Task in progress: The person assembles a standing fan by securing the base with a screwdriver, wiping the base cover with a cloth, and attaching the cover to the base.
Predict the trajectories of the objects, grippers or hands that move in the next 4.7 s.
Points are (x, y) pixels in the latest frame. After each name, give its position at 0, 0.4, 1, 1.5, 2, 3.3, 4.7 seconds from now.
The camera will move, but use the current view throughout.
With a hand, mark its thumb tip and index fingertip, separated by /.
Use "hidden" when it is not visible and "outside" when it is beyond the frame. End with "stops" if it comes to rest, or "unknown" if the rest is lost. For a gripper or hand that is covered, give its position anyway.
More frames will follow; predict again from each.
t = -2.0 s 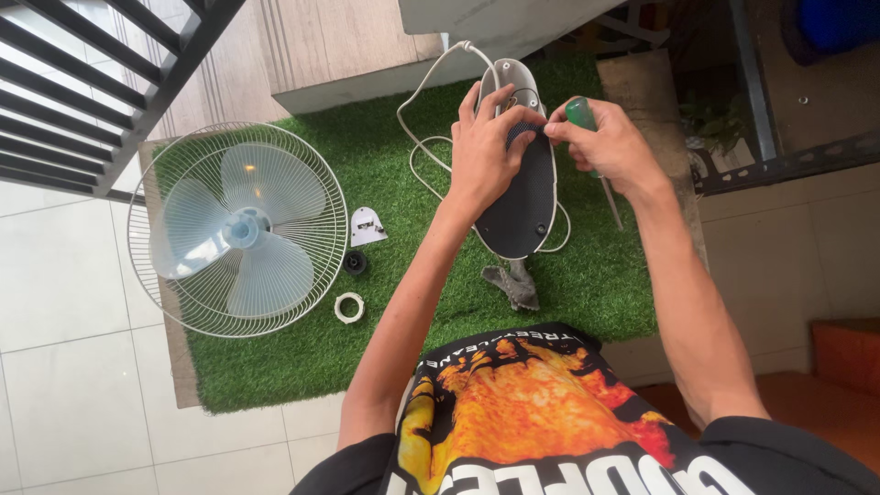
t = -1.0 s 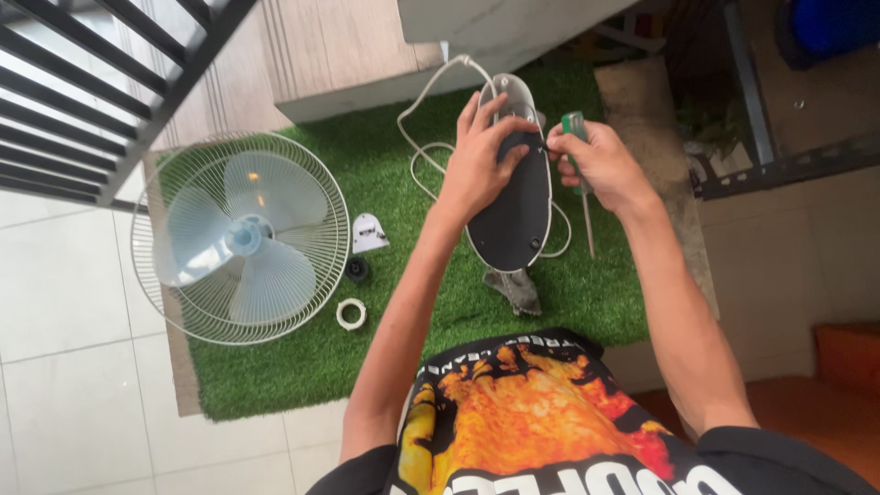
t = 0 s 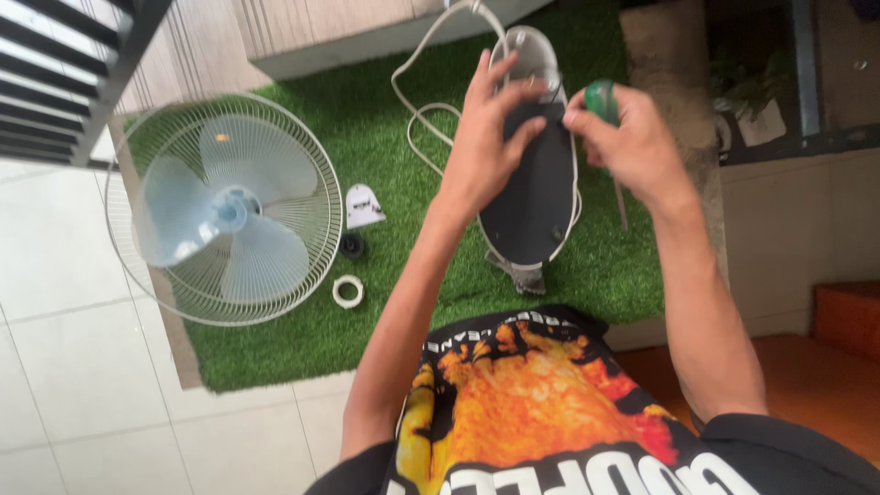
white fan base with black bottom plate: (531, 162) (527, 157) (522, 156) (532, 158) (531, 158) (531, 133) (526, 128)
green-handled screwdriver: (606, 131) (599, 126) (541, 180) (545, 208) (543, 206) (550, 192) (682, 172)
black rubber foot with screw: (545, 147) (527, 166) (500, 197) (510, 231) (509, 234) (509, 209) (508, 196)
left hand: (540, 128)/(542, 91) (491, 182)/(475, 137) (479, 196)/(474, 129) (508, 190)/(480, 123) (506, 184)/(476, 126) (509, 210)/(480, 137) (503, 196)/(475, 125)
right hand: (567, 117)/(569, 120) (558, 115)/(561, 120) (509, 198)/(509, 196) (519, 235)/(523, 227) (520, 234)/(516, 224) (516, 220)/(517, 199) (791, 112)/(705, 158)

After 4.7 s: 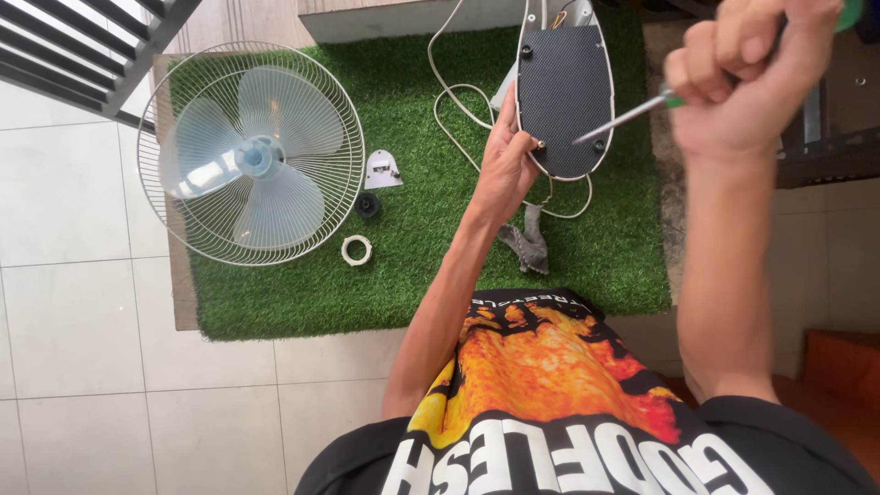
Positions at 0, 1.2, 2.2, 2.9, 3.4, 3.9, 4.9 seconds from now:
green-handled screwdriver: (715, 80) (610, 70) (587, 67) (591, 73) (573, 73) (577, 82) (574, 74)
right hand: (819, 3)/(735, 73) (703, 2)/(625, 49) (632, 26)/outside (639, 35)/outside (622, 31)/outside (600, 35)/outside (605, 42)/outside

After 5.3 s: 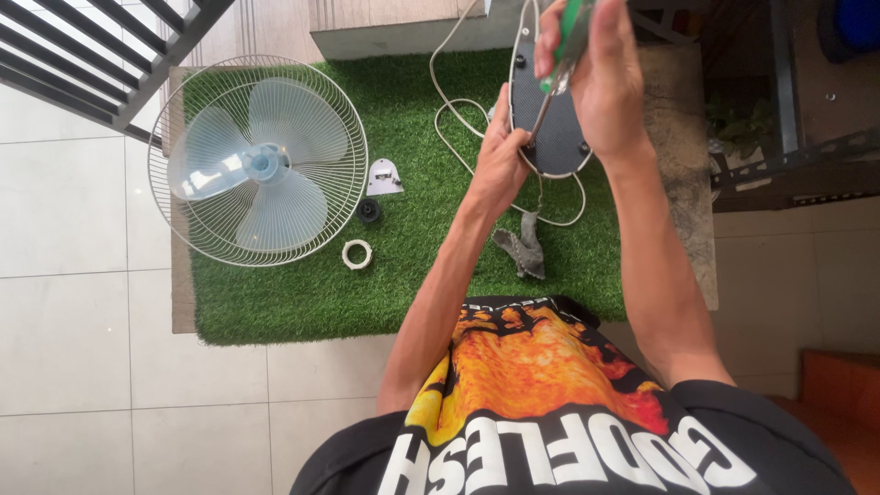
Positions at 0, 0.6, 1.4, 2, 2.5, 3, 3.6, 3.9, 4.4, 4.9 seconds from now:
green-handled screwdriver: (562, 66) (574, 70) (562, 67) (565, 68) (565, 75) (562, 73) (565, 78) (578, 82) (592, 72) (647, 111)
right hand: (607, 11)/(555, 18) (588, 32)/outside (588, 35)/outside (586, 32)/outside (575, 51)/(581, 10) (574, 48)/outside (585, 47)/(585, 11) (590, 55)/(610, 31) (592, 53)/(629, 33) (629, 69)/(626, 76)

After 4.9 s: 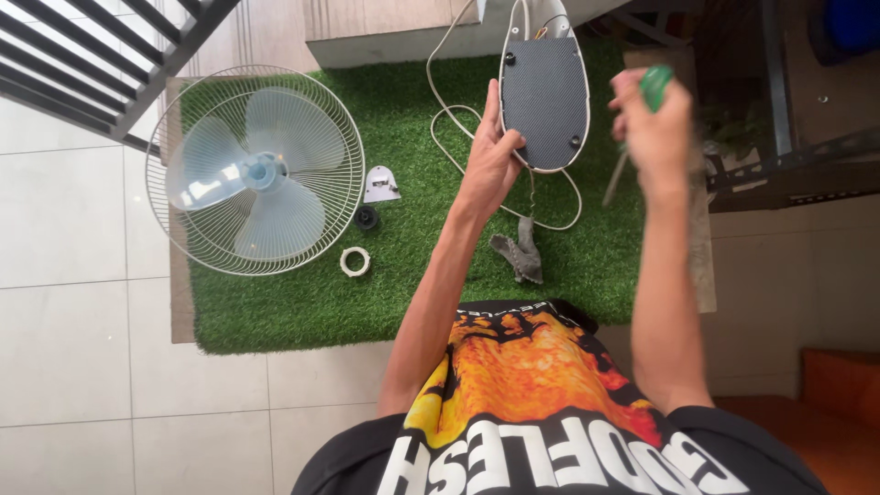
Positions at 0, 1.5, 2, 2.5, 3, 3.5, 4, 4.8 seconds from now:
white fan base with black bottom plate: (545, 83) (541, 82) (539, 80) (535, 75) (538, 82) (535, 130) (543, 125) (539, 139)
green-handled screwdriver: (641, 117) hidden hidden (593, 81) (594, 93) (595, 144) (588, 154) (598, 165)
black rubber foot with screw: (521, 148) (527, 130) (526, 128) (520, 131) (512, 141) (508, 187) hidden hidden
black rubber foot with screw: (390, 187) (390, 187) (384, 187) (380, 185) (405, 162) (534, 114) (552, 134) (557, 152)
left hand: (519, 139)/(493, 82) (394, 186)/(384, 180) (393, 190)/(385, 185) (389, 187)/(383, 184) (402, 166)/(412, 164) (527, 122)/(536, 119) (545, 144)/(546, 146) (545, 159)/(539, 153)
right hand: (622, 75)/(620, 81) (577, 88)/(565, 80) (575, 82)/(569, 78) (570, 90)/(558, 85) (567, 93)/(569, 99) (564, 132)/(562, 134) (554, 140)/(561, 130) (561, 163)/(561, 157)

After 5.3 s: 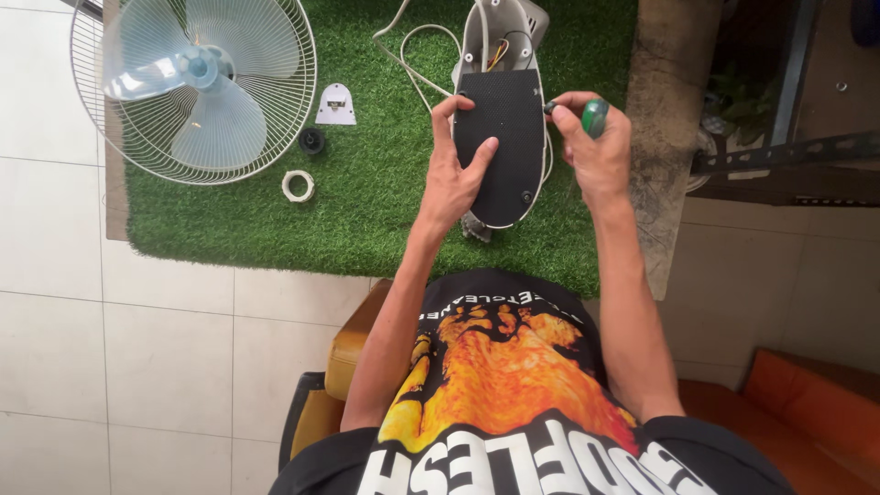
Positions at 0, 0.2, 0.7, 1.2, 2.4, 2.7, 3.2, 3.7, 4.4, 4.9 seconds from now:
white fan base with black bottom plate: (499, 118) (489, 130) (482, 134) (482, 128) (502, 127) (507, 125) stops
green-handled screwdriver: (593, 121) (579, 130) (569, 135) (571, 129) (582, 121) (588, 121) (588, 118) (583, 115) (685, 114) (679, 88)
black rubber foot with screw: (549, 109) (538, 117) (524, 124) (526, 118) (537, 101) (541, 100) (544, 96) stops
left hand: (495, 140)/(469, 102) (496, 119)/(426, 77) (503, 118)/(452, 88) (503, 118)/(446, 82) (523, 113)/(526, 81) (530, 114)/(536, 84) (540, 99)/(531, 85) (537, 103)/(530, 83) (535, 101)/(527, 96) (539, 100)/(530, 95)
right hand: (557, 112)/(554, 107) (546, 118)/(541, 114) (535, 126)/(534, 120) (535, 121)/(533, 117) (542, 104)/(549, 90) (548, 102)/(554, 105) (550, 97)/(555, 98) (544, 98)/(550, 93) (777, 60)/(705, 108) (806, 44)/(710, 97)

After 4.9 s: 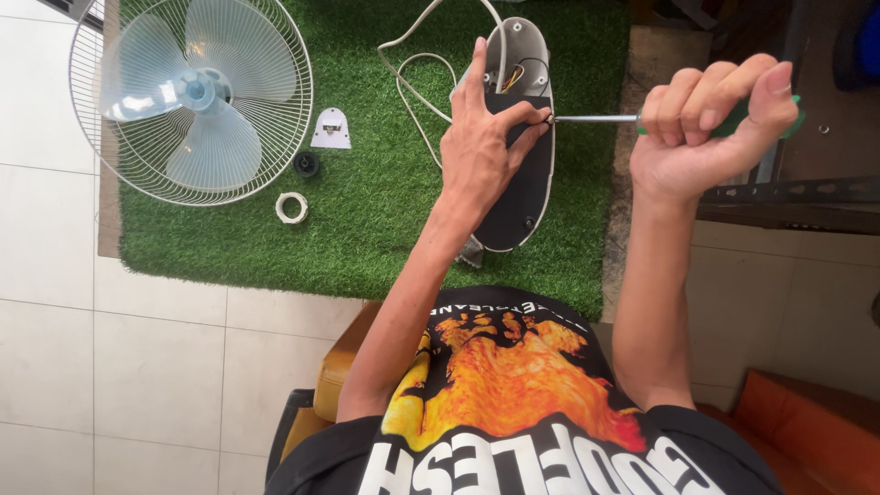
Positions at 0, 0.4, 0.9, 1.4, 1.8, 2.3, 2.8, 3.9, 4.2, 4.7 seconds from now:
green-handled screwdriver: (681, 120) (678, 117) (664, 84) (647, 82) (647, 64) (634, 51) (625, 53) (651, 43) (662, 56) (655, 36)
black rubber foot with screw: (549, 120) (548, 117) (546, 119) (549, 112) (548, 112) (554, 116) (554, 115) (565, 117) (568, 123) (570, 107)
left hand: (545, 127)/(536, 122) (544, 126)/(537, 118) (544, 124)/(533, 115) (544, 122)/(537, 111) (545, 123)/(539, 109) (548, 125)/(542, 113) (548, 127)/(544, 111) (557, 129)/(559, 112) (559, 133)/(561, 117) (562, 120)/(565, 101)
right hand: (798, 83)/(709, 128) (790, 83)/(708, 117) (781, 70)/(705, 52) (737, 84)/(671, 43) (690, 40)/outside outside (677, 15)/outside (735, 0)/outside (716, 4)/outside outside

